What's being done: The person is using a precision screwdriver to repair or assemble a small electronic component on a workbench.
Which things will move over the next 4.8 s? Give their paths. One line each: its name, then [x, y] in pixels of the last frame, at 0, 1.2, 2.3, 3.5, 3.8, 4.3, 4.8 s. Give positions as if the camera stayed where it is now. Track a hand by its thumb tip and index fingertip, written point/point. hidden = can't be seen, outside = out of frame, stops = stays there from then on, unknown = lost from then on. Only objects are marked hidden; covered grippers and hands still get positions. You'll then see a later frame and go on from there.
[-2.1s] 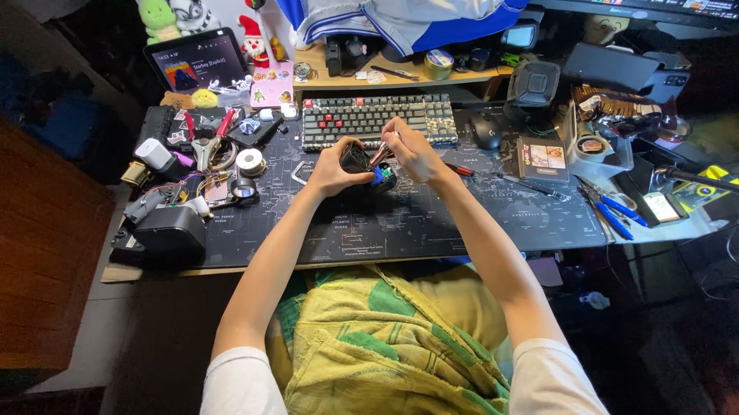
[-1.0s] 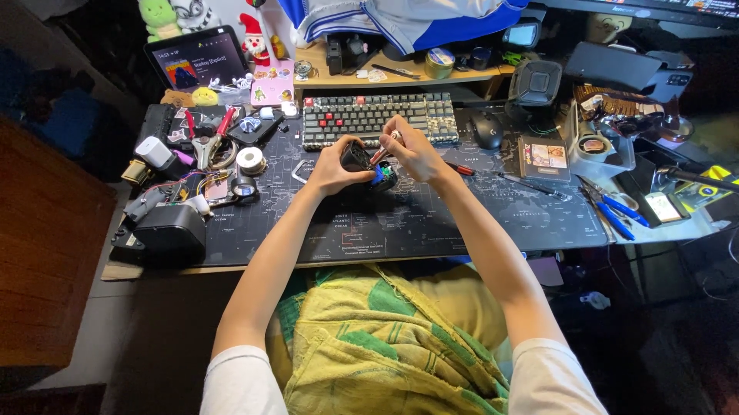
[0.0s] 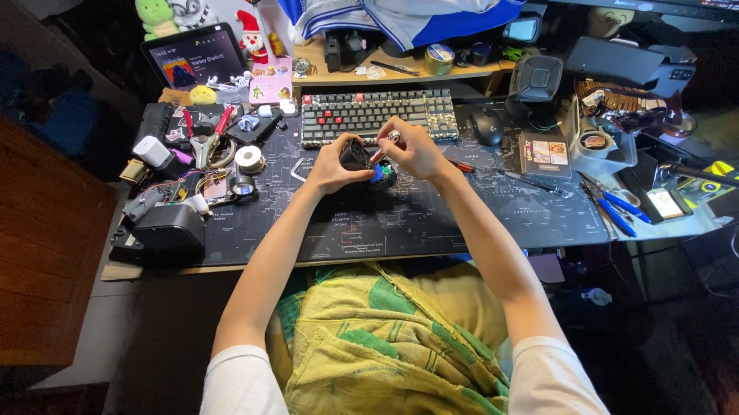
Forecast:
right hand: [379, 144]/[377, 142] [384, 139]/[375, 127] [386, 138]/[375, 116] [382, 136]/[370, 118] [380, 135]/[368, 119] [379, 135]/[367, 120] [383, 135]/[373, 126]

